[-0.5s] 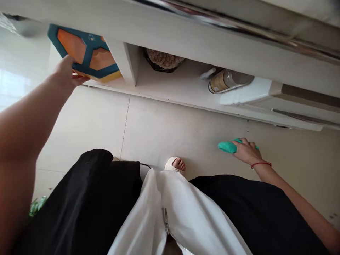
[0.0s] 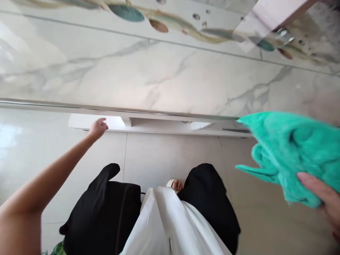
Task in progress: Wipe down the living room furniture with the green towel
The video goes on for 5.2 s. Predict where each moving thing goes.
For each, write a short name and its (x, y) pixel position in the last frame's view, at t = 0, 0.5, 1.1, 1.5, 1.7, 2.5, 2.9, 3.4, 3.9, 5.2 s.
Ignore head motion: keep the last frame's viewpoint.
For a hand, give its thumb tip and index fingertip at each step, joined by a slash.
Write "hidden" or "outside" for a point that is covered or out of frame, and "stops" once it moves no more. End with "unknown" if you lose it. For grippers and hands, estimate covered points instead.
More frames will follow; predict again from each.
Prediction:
green towel: (181, 140) (93, 88) (278, 115) (196, 103) (127, 94) (146, 98) (158, 104) (170, 102) (176, 104) (224, 103)
left hand: (111, 122)/(109, 123) (72, 187)/(92, 169) (158, 170)/(158, 169) (147, 186)/(154, 183) (148, 192)/(154, 186) (141, 188)/(149, 186) (147, 165)/(148, 165) (145, 161)/(146, 163) (163, 139)/(165, 139) (175, 114)/(180, 116)

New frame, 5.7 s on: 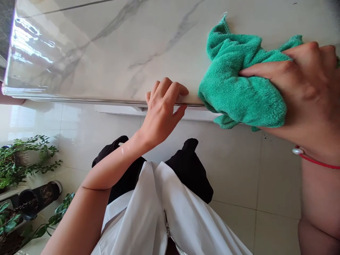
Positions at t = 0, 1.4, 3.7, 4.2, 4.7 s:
green towel: (247, 79) (246, 81) (19, 81) (263, 86) (108, 28)
right hand: (224, 104)/(235, 74) (225, 103)/(236, 70) (7, 103)/(13, 87) (264, 93)/(281, 54) (100, 57)/(94, 20)

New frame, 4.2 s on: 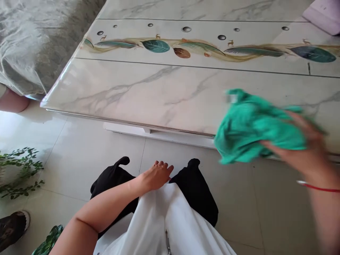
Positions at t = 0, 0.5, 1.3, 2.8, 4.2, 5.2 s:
green towel: (255, 127) (144, 74) hidden outside hidden (303, 97)
left hand: (168, 176)/(168, 170) (159, 187)/(160, 183) outside/(207, 249) outside unknown
right hand: (257, 132)/(262, 113) (133, 90)/(135, 68) unknown

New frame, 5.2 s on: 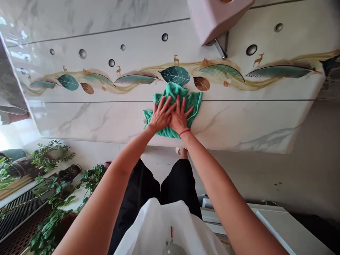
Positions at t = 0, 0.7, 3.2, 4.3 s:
green towel: (173, 110) (170, 112) (233, 133) (155, 40)
left hand: (170, 118)/(175, 107) (171, 116)/(171, 102) (228, 138)/(232, 135) (148, 29)/(151, 25)

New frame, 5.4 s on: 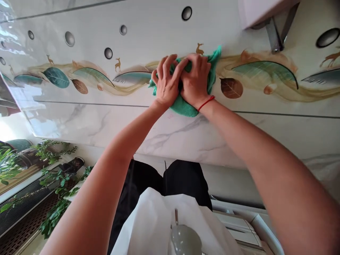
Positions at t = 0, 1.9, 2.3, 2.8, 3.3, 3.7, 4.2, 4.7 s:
green towel: (184, 84) (337, 118) (157, 81) (147, 119) (222, 150) (108, 134) (57, 114) (121, 96)
left hand: (177, 74)/(182, 63) outside/(335, 127) (141, 86)/(145, 82) (138, 127)/(141, 125) (215, 156)/(221, 152) (96, 142)/(100, 135) (62, 137)/(54, 130) (108, 122)/(119, 112)
right hand: (177, 74)/(174, 65) (310, 128)/(324, 118) (143, 88)/(146, 74) (140, 126)/(136, 121) (209, 152)/(220, 143) (101, 143)/(101, 131) (67, 130)/(60, 119) (121, 121)/(123, 109)

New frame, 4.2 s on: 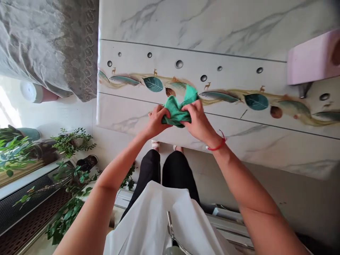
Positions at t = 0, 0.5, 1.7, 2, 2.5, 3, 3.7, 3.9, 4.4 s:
green towel: (179, 108) (199, 103) (232, 24) (209, 82) (184, 126) (192, 12) (161, 135) (161, 126) (165, 23)
left hand: (170, 125)/(167, 118) (182, 120)/(188, 114) (231, 19)/(234, 8) (201, 89)/(203, 84) (178, 124)/(180, 124) outside (155, 140)/(158, 138) (153, 123)/(155, 120) outside/(155, 10)
right hand: (183, 119)/(180, 111) (194, 121)/(194, 112) (238, 5)/(235, 3) (205, 84)/(203, 78) (184, 117)/(179, 116) outside (159, 140)/(153, 135) (157, 119)/(152, 116) outside

